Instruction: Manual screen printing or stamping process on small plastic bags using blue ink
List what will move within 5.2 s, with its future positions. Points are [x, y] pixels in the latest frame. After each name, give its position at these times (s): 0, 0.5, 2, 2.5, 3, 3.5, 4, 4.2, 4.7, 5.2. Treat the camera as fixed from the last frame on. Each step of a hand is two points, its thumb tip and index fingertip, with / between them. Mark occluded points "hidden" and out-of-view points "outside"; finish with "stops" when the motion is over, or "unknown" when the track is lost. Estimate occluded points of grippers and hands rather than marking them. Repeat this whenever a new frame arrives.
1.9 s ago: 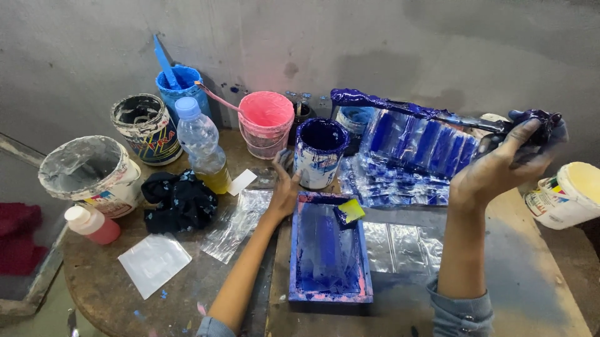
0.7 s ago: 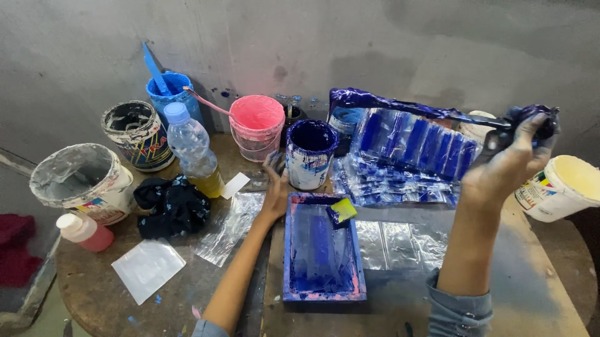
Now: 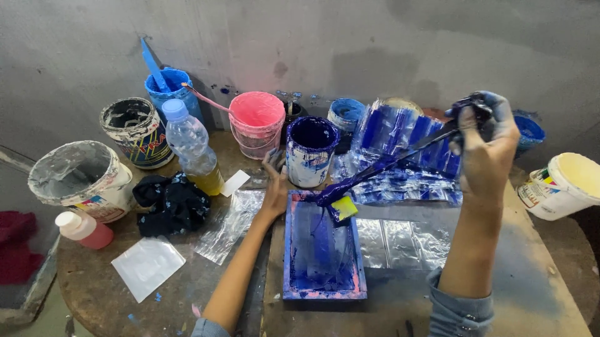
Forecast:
long ink-coated spatula with black wrapped handle: [405, 154] [383, 161] [377, 165] [379, 163] [414, 156] [432, 147] [438, 128] [443, 126] [415, 122] [363, 134]
right hand: [465, 105]/[470, 103] [415, 117]/[421, 108] [398, 126]/[408, 113] [405, 122]/[414, 112] [491, 106]/[491, 107] [511, 107]/[508, 111] [517, 111]/[514, 116] [517, 115]/[512, 116] [498, 107]/[512, 112] [394, 115]/[406, 105]

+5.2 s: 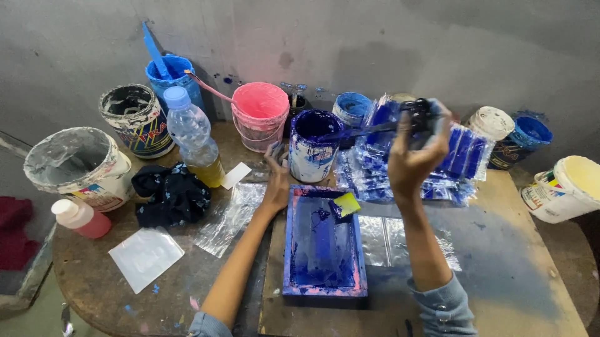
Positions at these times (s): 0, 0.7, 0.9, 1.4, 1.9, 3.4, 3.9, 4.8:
small yellow squeegee: [346, 205] [346, 205] [344, 204] [326, 193] [320, 205] stops
blue screen printing frame: [324, 242] [324, 242] [324, 242] [327, 240] [326, 241] [327, 250] [328, 254] [324, 242]
left hand: [286, 161]/[271, 142] [293, 159]/[268, 131] [331, 253]/[296, 194] [326, 304]/[292, 231] [323, 301]/[293, 237] [326, 304]/[292, 238] [324, 280]/[293, 228] [301, 199]/[310, 188]
right hand: [405, 112]/[419, 101] [348, 194]/[358, 196] [349, 209]/[360, 207] [335, 198]/[336, 187] [328, 202]/[326, 202] [332, 210]/[327, 210] [332, 209]/[330, 210] [330, 211]/[323, 208]

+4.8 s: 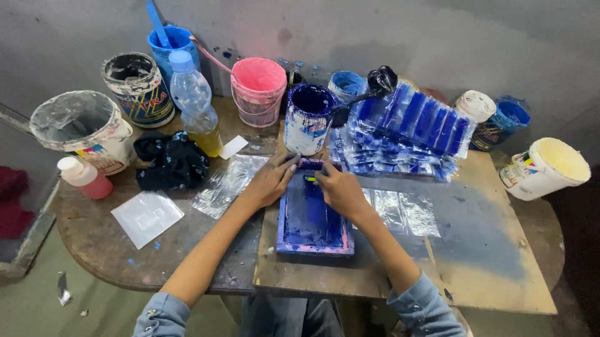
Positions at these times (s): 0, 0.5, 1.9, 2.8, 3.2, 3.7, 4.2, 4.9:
small yellow squeegee: [311, 180] [316, 168] [313, 182] [314, 186] [313, 189] [313, 193] [313, 198] [313, 206]
right hand: [322, 182]/[315, 180] [329, 172]/[325, 167] [324, 186]/[317, 183] [325, 189]/[320, 190] [326, 192]/[319, 191] [326, 195]/[319, 194] [325, 201]/[320, 200] [328, 211]/[321, 208]

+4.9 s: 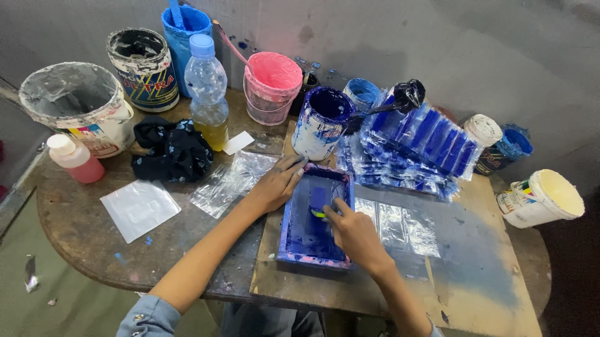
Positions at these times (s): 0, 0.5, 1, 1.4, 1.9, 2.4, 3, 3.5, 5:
small yellow squeegee: [318, 213] [317, 224] [316, 233] [329, 211] [338, 181] [333, 197] [325, 233] stops
right hand: [333, 220]/[325, 216] [334, 232]/[324, 222] [331, 245]/[323, 225] [338, 214]/[328, 203] [345, 176]/[343, 163] [338, 193]/[333, 182] [326, 226]/[324, 219] [325, 231]/[323, 221] [325, 233]/[317, 212]

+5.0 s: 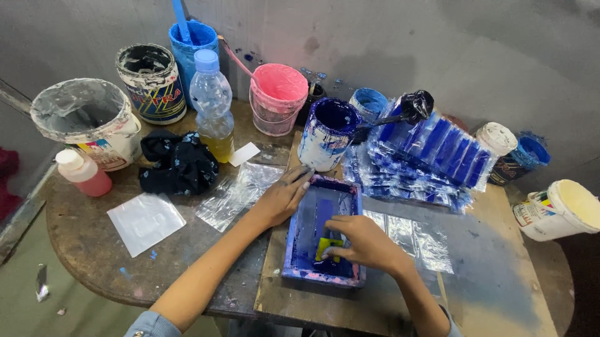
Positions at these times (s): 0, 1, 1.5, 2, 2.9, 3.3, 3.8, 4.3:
small yellow squeegee: [328, 250] [327, 234] [327, 229] [328, 219] [328, 215] [329, 211] [330, 197] [331, 188]
right hand: [330, 250]/[322, 228] [331, 236]/[328, 212] [331, 231]/[330, 205] [331, 220]/[331, 197] [332, 217]/[333, 195] [332, 212]/[333, 193] [330, 198]/[332, 178] [329, 189]/[336, 174]

